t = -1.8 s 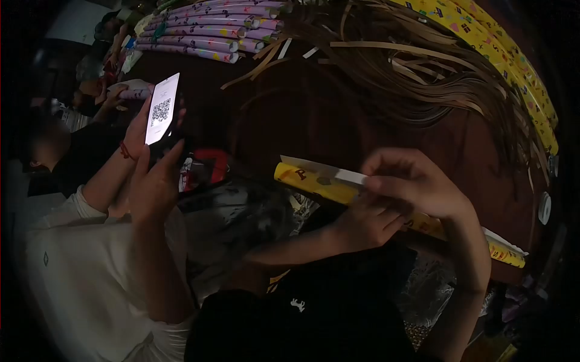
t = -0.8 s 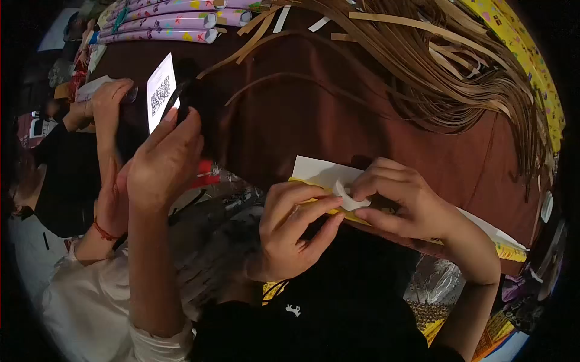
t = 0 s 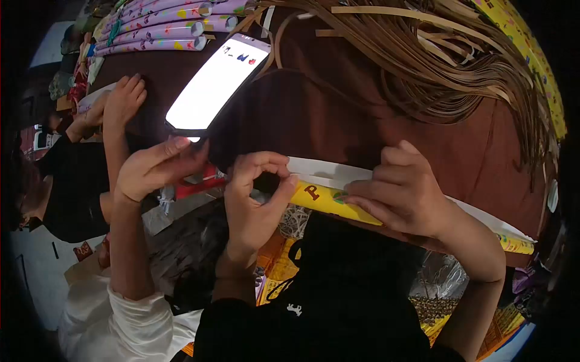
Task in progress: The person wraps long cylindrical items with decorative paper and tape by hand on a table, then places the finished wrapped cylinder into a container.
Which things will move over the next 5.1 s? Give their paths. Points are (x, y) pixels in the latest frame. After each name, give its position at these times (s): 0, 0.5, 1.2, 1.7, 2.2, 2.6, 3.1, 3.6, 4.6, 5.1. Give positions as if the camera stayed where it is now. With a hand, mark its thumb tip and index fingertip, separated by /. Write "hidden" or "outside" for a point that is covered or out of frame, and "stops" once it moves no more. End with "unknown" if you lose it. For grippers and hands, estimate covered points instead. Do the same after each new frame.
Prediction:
yellow patterned paper-wrapped tube: (399, 213) (401, 211) (407, 213) (413, 214) (426, 226) (443, 235) (453, 232) (450, 232) (438, 226) (437, 228)
small white tape roll: hidden hidden hidden hidden hidden (483, 216) (502, 227) (496, 221) stops
left hand: (293, 179)/(284, 164) (289, 164)/(284, 154) (291, 160)/(286, 154) (287, 160)/(286, 156) (347, 204)/(344, 178) (348, 203)/(347, 177) (343, 202)/(348, 176) (340, 198)/(337, 174) (401, 224)/(396, 189) (358, 211)/(355, 176)
right hand: (359, 202)/(355, 192) (361, 190)/(352, 173) (361, 189)/(348, 170) (362, 191)/(357, 170) (364, 192)/(366, 169) (470, 213)/(487, 195) (485, 217)/(501, 210) (483, 212)/(499, 205) stops

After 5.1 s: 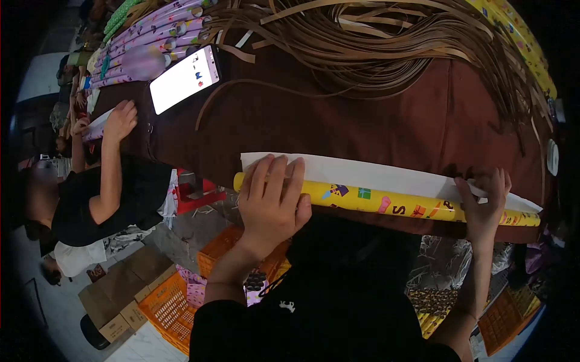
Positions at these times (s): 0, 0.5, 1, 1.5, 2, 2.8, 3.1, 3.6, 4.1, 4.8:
yellow patterned paper-wrapped tube: (399, 206) (407, 205) (405, 204) (405, 206) (413, 209) (396, 202) (420, 205) (451, 209) (463, 210) (463, 208)
small white tape roll: (478, 191) (478, 190) (478, 190) (477, 191) (477, 195) (451, 183) (452, 186) (520, 212) (516, 204) (515, 201)
left hand: (305, 195)/(297, 163) (301, 190)/(294, 158) (264, 184)/(270, 157) (249, 164)/(240, 141) (236, 162)/(222, 140) (372, 213)/(380, 192) (403, 204)/(408, 182) (405, 203)/(406, 176) (394, 203)/(397, 174) (403, 207)/(412, 177)
right hand: (461, 180)/(476, 174) (461, 179)/(476, 181) (461, 179)/(477, 177) (461, 181)/(477, 179) (462, 184)/(480, 180) (432, 171)/(451, 163) (434, 175)/(453, 167) (504, 205)/(516, 196) (502, 193)/(515, 189) (501, 192)/(514, 190)

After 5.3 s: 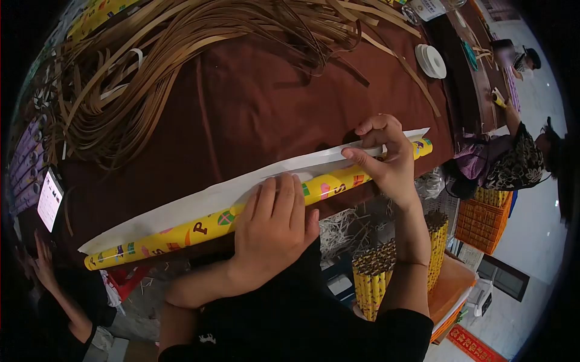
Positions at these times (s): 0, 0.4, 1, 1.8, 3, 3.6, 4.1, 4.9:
yellow patterned paper-wrapped tube: (267, 206) (264, 205) (252, 210) (280, 200) (251, 219) (195, 240) (194, 233) (260, 220)
small white tape roll: (373, 150) (370, 149) (378, 156) (369, 148) hidden (319, 174) (318, 173) (329, 176)
left hand: (307, 212)/(295, 178) (301, 210)/(293, 179) (237, 229)/(228, 203) (228, 226)/(218, 196) (218, 239)/(200, 215) (209, 251)/(186, 227) (287, 231)/(278, 204) (291, 213)/(280, 188)
right hand: (343, 152)/(357, 134) (342, 151)/(358, 140) (349, 158)/(366, 137) (341, 148)/(358, 130) (319, 166)/(340, 147) (301, 171)/(320, 154) (299, 173)/(315, 151) (309, 172)/(322, 155)

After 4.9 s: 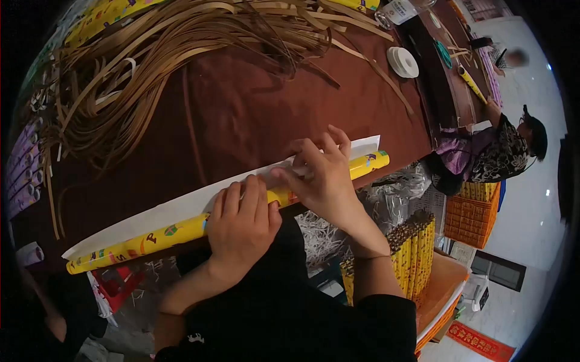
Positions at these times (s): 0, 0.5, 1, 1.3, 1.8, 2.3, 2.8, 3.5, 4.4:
yellow patterned paper-wrapped tube: (240, 211) (249, 208) (262, 202) (251, 206) (183, 219) (183, 196) (157, 221) (155, 225) (223, 206)
small white tape roll: (302, 168) (385, 146) (382, 143) (382, 144) hidden hidden hidden hidden (423, 159)
left hand: (269, 205)/(258, 182) (263, 204)/(258, 176) (266, 204)/(257, 177) (266, 204)/(260, 176) (192, 244)/(162, 222) (187, 225)/(173, 206) (201, 220)/(190, 193) (204, 223)/(189, 201) (212, 222)/(196, 204)
right hand: (283, 165)/(294, 149) (359, 149)/(374, 136) (355, 143)/(368, 128) (356, 142)/(369, 125) (370, 128)/(373, 119) (384, 122)/(391, 114) (74, 202)/(64, 190) unknown

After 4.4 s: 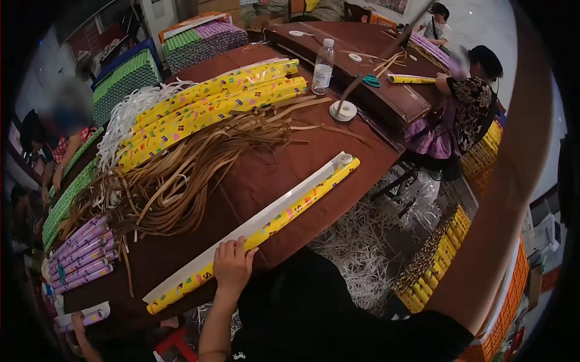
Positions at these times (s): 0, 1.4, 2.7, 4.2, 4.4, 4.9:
yellow patterned paper-wrapped tube: (258, 237) (269, 238) (255, 242) (287, 226) (289, 225) (292, 224)
brown paper strip: (381, 56) hidden (320, 114) stops
left hand: (254, 250)/(242, 238) (251, 262)/(240, 246) (237, 268)/(225, 249) (328, 177)/(327, 174) (330, 177)/(329, 172) (338, 170)/(335, 170)
right hand: outside (307, 98)/(307, 96) (318, 204)/(316, 188) (344, 172)/(347, 162) stops

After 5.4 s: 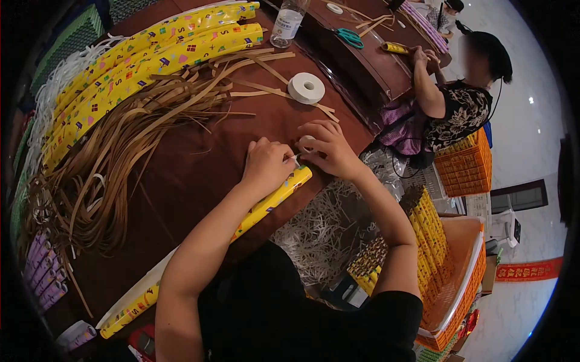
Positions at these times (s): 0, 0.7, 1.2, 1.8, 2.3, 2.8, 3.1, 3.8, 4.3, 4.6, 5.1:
yellow patterned paper-wrapped tube: (231, 233) (231, 234) (230, 238) (187, 260) (170, 269) (169, 271) (177, 263) (164, 295) (165, 291) (178, 273) (185, 269)
small white tape roll: (307, 143) (310, 150) (306, 146) (252, 113) stops
left hand: (291, 162)/(288, 160) (293, 159)/(288, 160) (292, 159)/(290, 160) (293, 165)/(293, 160) (266, 95)/(273, 110) (157, 300)/(145, 292) (162, 294)/(148, 287) (167, 299)/(157, 290) (115, 318)/(103, 319) (113, 319)/(101, 311) (115, 323)/(98, 312)
right hand: (304, 157)/(305, 146) (304, 164)/(305, 157) (306, 165)/(301, 158) (245, 96)/(234, 77) (244, 234)/(227, 214) (270, 201)/(259, 184) (281, 194)/(271, 174) (114, 316)/(107, 309) (111, 319)/(109, 314) stops

